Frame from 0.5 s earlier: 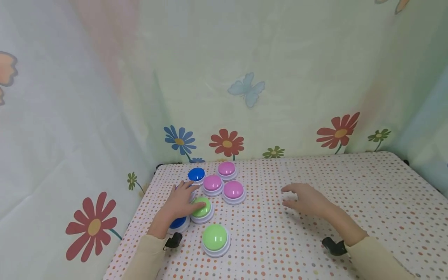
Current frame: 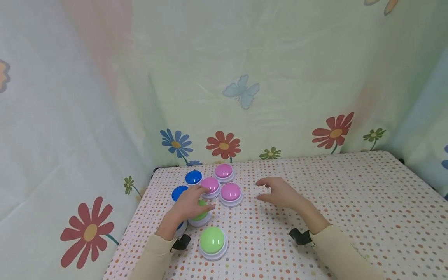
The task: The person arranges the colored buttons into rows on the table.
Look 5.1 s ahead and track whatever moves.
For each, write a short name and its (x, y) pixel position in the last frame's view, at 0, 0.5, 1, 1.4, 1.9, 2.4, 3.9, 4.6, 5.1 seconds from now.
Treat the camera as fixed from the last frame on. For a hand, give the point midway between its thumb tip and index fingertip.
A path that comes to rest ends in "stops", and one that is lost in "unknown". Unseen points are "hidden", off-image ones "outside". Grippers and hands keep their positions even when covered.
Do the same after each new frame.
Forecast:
pink button: (231, 194) (231, 194) (231, 193) (231, 193) (230, 194) (233, 193) (253, 176) stops
left hand: (222, 198) (227, 198) (232, 195) (236, 194) (235, 195) (239, 193) (260, 176) stops
right hand: (267, 191) (252, 191) (246, 192) (243, 194) (243, 194) (246, 193) (265, 176) stops

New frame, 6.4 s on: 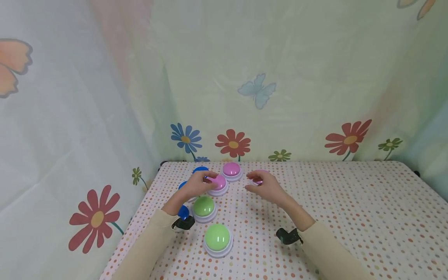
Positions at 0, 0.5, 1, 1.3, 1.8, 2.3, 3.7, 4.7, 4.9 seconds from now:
pink button: (232, 170) (232, 170) (232, 170) (232, 170) (231, 170) (231, 167) (276, 165) (288, 175) (289, 176)
left hand: (228, 180) (228, 167) (236, 164) (239, 167) (239, 170) (240, 167) (285, 167) (296, 177) (296, 178)
right hand: (256, 181) (244, 166) (243, 164) (245, 167) (243, 171) (243, 167) (287, 165) (298, 176) (298, 176)

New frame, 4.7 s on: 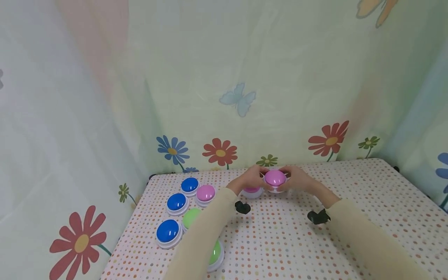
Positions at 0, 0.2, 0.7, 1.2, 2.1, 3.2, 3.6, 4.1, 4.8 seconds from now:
left hand: (283, 181) (283, 182) (282, 184) (282, 184) (282, 185) (244, 185) (219, 190) (210, 193) (214, 197)
right hand: (285, 180) (285, 180) (285, 184) (286, 184) (286, 185) (260, 184) (238, 195) (224, 190) (220, 194)

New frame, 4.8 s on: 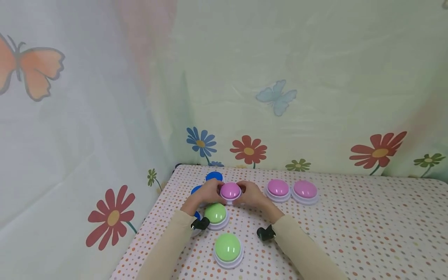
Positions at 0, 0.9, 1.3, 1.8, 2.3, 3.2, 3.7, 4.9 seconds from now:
pink button: (230, 192) (234, 189) (246, 185) (265, 183) (285, 181) (321, 180) (331, 183) (335, 194)
left hand: (238, 195) (241, 190) (253, 187) (273, 186) (291, 183) (326, 182) (337, 186) (340, 196)
right hand: (244, 193) (248, 190) (259, 187) (279, 186) (298, 184) (334, 185) (341, 187) (350, 196)

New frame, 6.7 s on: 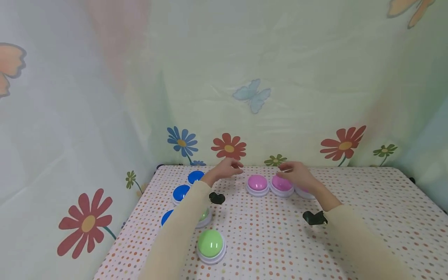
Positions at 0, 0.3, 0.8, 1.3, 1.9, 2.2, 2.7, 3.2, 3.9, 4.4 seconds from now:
blue button: (196, 178) (196, 178) (196, 178) (196, 178) (197, 178) (196, 178) (196, 178) (200, 177) (219, 166) (243, 162)
left hand: (253, 170) (236, 170) (212, 168) (202, 174) (203, 178) (204, 178) (205, 177) (208, 176) (229, 166) (252, 162)
right hand: (287, 171) (269, 169) (246, 173) (225, 176) (214, 177) (210, 177) (209, 177) (212, 176) (230, 165) (255, 162)

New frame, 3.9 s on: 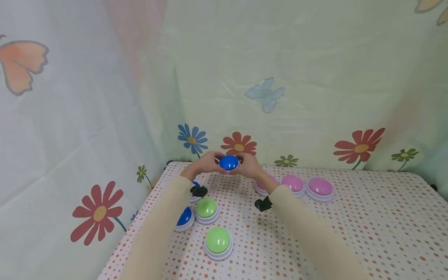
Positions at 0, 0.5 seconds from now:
blue button: (229, 164) (253, 161)
left hand: (238, 165) (263, 162)
right hand: (239, 164) (265, 162)

